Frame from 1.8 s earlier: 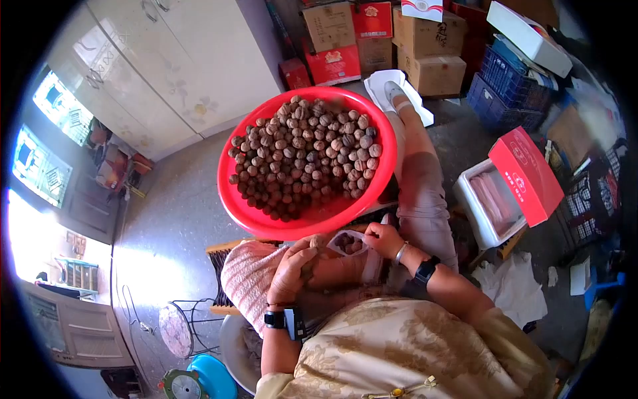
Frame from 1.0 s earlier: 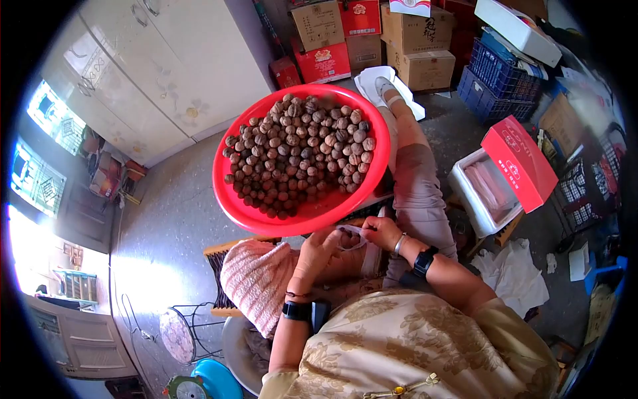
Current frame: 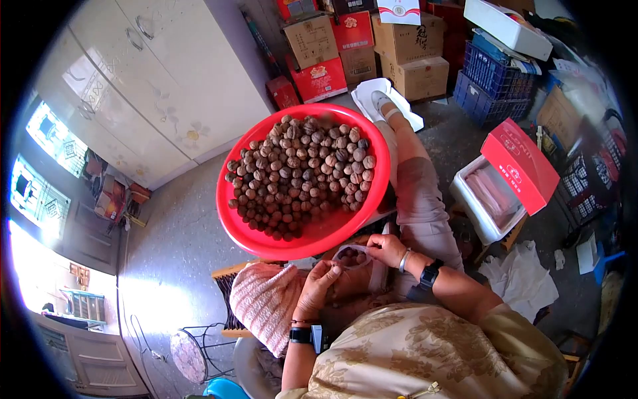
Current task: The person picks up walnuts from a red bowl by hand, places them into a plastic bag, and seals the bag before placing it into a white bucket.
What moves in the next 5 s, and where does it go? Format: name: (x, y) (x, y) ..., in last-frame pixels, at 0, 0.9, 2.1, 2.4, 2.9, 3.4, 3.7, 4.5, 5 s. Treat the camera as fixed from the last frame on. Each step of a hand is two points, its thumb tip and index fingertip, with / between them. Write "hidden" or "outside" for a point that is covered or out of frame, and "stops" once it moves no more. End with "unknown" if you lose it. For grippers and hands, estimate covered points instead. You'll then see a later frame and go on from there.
left hand: (336, 265)/(340, 263) (345, 266)/(345, 256) (304, 263)/(305, 252) (296, 259)/(305, 252) (295, 255)/(313, 257) (341, 261)/(336, 248) (327, 257)/(323, 251) (325, 257)/(324, 256) (341, 261)/(335, 252)
right hand: (366, 248)/(369, 247) (363, 253)/(366, 251) (365, 250)/(367, 249) (363, 250)/(367, 248) (365, 249)/(367, 248) (365, 251)/(367, 249) (364, 248)/(367, 247) (363, 245)/(365, 244) (357, 261)/(361, 260)

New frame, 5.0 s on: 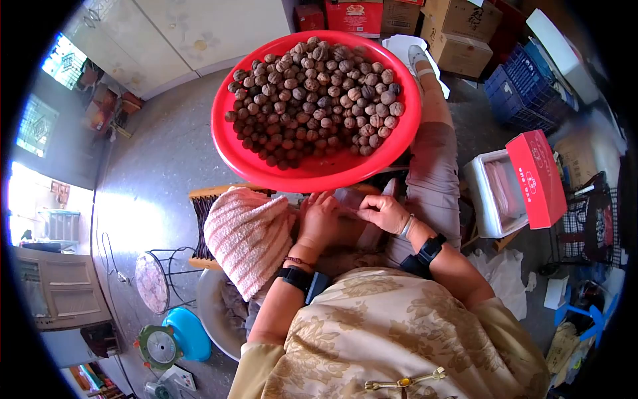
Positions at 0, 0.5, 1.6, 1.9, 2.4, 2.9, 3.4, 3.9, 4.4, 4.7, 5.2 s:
clear plastic bag of walnuts: (347, 204) (322, 230) (216, 335) (246, 334) (267, 342) (267, 342) hidden hidden hidden hidden hidden
left hand: (339, 207)/(335, 195) (300, 221)/(300, 219) (200, 342)/(203, 341) (229, 339)/(233, 340) (275, 352)/(271, 353) (298, 327)/(296, 323) (285, 326)/(283, 322) (206, 247)/(208, 241) (241, 225)/(231, 217) (242, 225)/(230, 217) (236, 226)/(231, 219)
right hand: (359, 212)/(362, 212) (369, 195)/(370, 199) (364, 201)/(368, 204) (365, 200)/(368, 204) (366, 202)/(369, 206) (365, 204)/(369, 207) (364, 206)/(369, 205) (460, 162)/(460, 164) (513, 190)/(515, 189) (509, 192)/(511, 189) (473, 175)/(471, 178)

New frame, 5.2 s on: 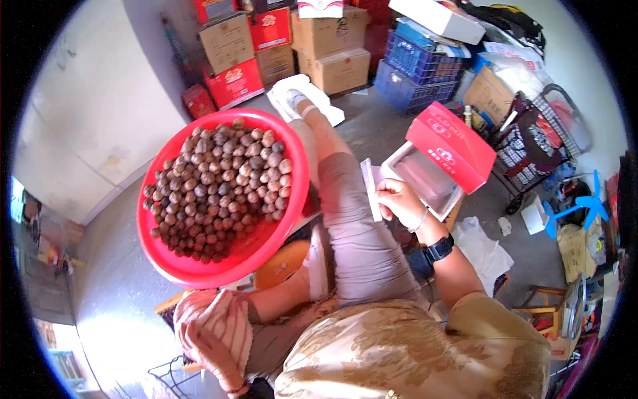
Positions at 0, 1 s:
empty clear zip bag: (372, 190) (276, 270)
left hand: (199, 328)/(193, 323) (279, 282)/(281, 285)
right hand: (376, 191)/(375, 195) (289, 285)/(290, 282)

